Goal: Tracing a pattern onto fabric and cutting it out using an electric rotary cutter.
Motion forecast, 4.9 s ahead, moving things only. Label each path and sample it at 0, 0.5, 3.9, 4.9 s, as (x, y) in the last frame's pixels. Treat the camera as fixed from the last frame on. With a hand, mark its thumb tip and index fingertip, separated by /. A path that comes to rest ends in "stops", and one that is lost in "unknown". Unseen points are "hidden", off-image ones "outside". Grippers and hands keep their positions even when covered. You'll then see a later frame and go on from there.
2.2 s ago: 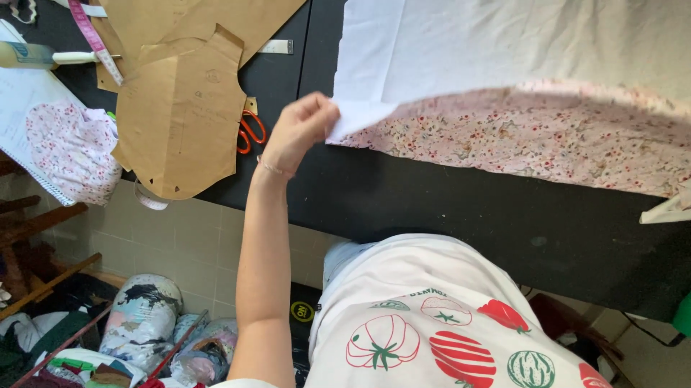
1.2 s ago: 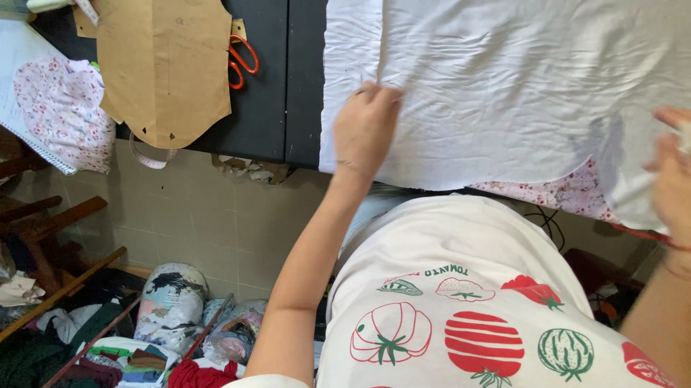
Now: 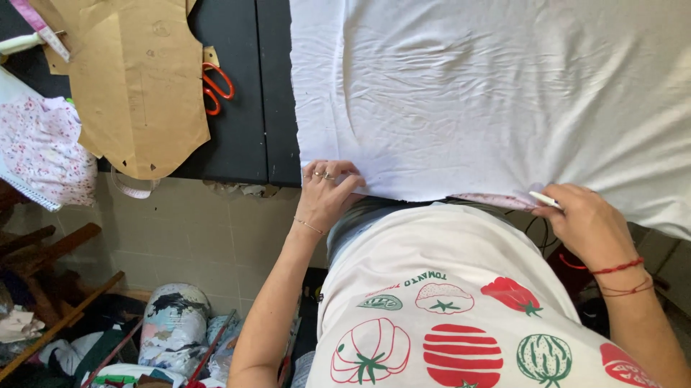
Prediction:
pink floral fabric with white reverse: (486, 102) (514, 100) (684, 43) outside
blue and white pen: (547, 200) (616, 202) hidden hidden
left hand: (363, 181)/(359, 184) (315, 157)/(304, 144) (283, 13)/outside outside
right hand: (538, 211)/(552, 207) (597, 195)/(593, 215) outside unknown

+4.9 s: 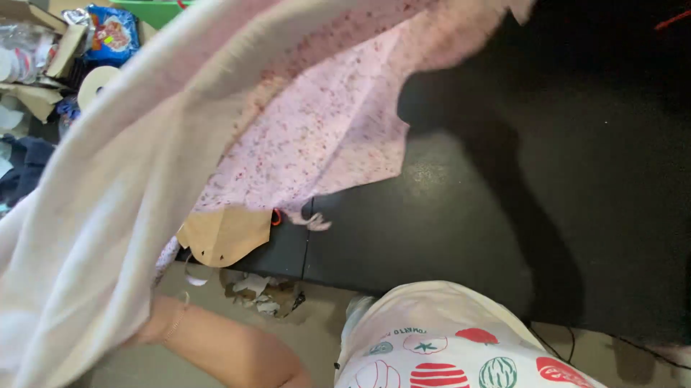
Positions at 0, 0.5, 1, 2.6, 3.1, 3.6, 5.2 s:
pink floral fabric with white reverse: (216, 124) (385, 139) (395, 155) (513, 185) (507, 209) (498, 211) (523, 147)
blue and white pen: hidden hidden (494, 255) hidden outside (604, 351) hidden
left hand: (181, 204)/(193, 169) (312, 230)/(316, 220) (355, 267)/(352, 260) (324, 218)/(318, 221) (345, 245)/(342, 245) (343, 237)/(344, 239) (384, 125)/(383, 123)

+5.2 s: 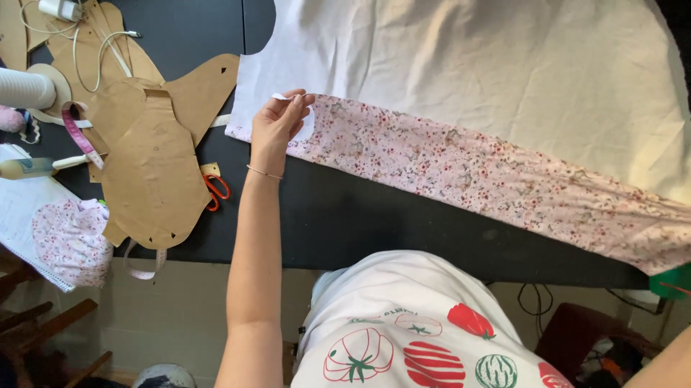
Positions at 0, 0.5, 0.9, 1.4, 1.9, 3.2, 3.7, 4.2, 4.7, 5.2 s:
pink floral fabric with white reverse: (475, 113) (484, 57) (481, 45) (483, 49) (493, 68) (480, 114) outside (427, 115) (415, 132) (412, 124)
blue and white pen: hidden hidden hidden (632, 223) (623, 219) hidden hidden hidden (593, 250) (638, 203)
left hand: (301, 96)/(302, 91) outside outside (299, 87)/(280, 77) (301, 95)/(286, 68) (217, 124)/(243, 97) outside (150, 204)/(155, 170) (211, 208)/(196, 212) (324, 195)/(320, 187)

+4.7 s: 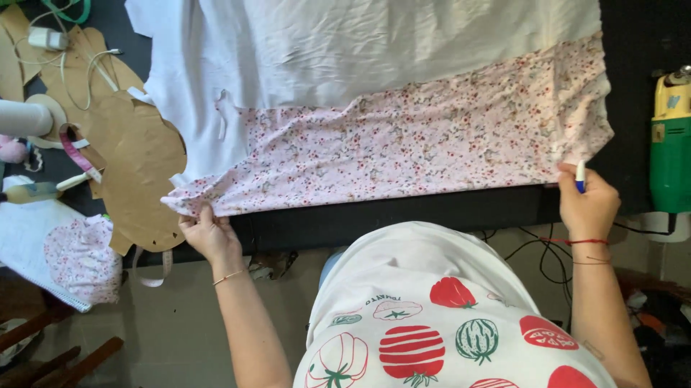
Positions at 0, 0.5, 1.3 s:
blue and white pen: (580, 181) (618, 130) (652, 116)
left hand: (207, 204)/(194, 209) (310, 172)/(304, 164) (311, 174)/(310, 163)
right hand: (569, 176)/(563, 166) (594, 132)/(605, 122) (629, 122)/(641, 125)

